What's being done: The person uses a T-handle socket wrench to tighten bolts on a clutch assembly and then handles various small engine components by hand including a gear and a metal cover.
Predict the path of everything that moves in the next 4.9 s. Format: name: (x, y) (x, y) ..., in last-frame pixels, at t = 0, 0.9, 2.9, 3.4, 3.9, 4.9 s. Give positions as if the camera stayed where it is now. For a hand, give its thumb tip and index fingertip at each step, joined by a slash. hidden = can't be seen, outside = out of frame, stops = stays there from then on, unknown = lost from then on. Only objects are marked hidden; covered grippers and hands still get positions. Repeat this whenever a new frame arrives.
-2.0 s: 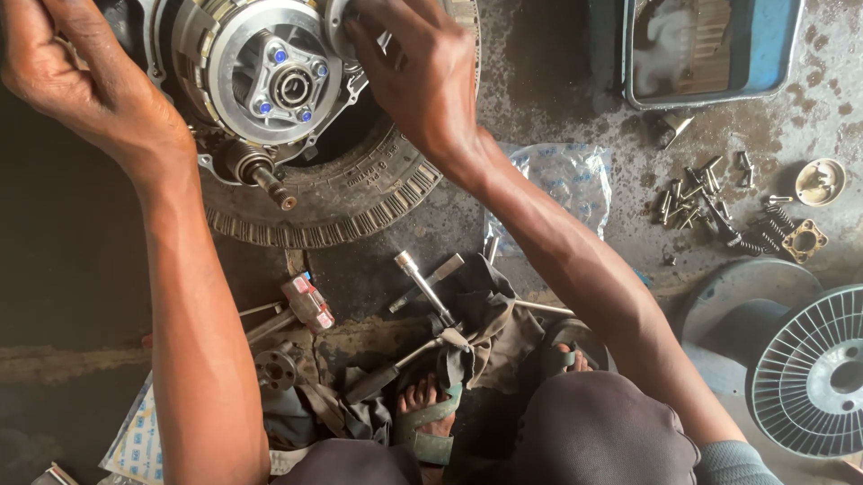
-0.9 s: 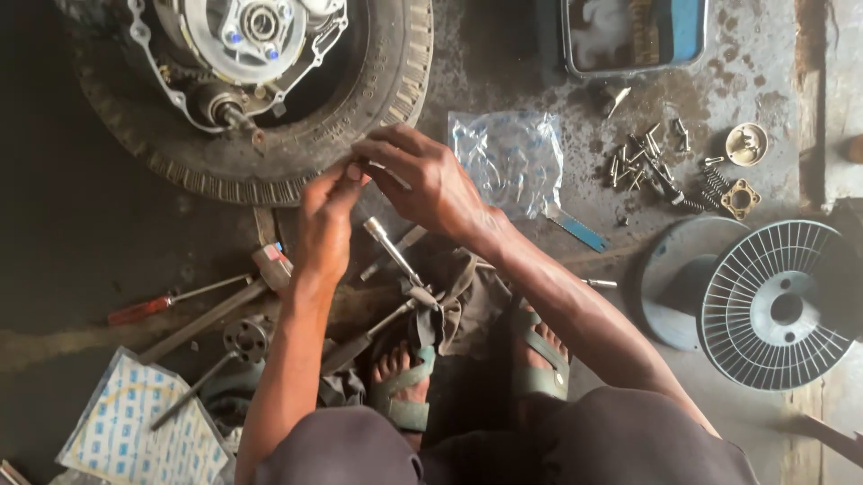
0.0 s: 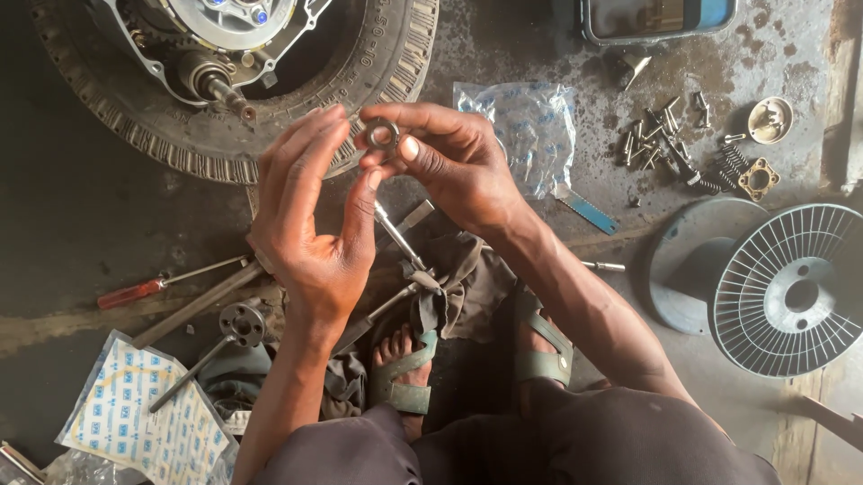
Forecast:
grey-brown cloth rag: (465, 280) (453, 258) stops
left hand: (373, 165)/(346, 125) (438, 277)/(434, 273) (314, 143)/(305, 125) (309, 144)/(301, 126) stops
right hand: (405, 150)/(373, 114) (455, 277)/(447, 255) unknown

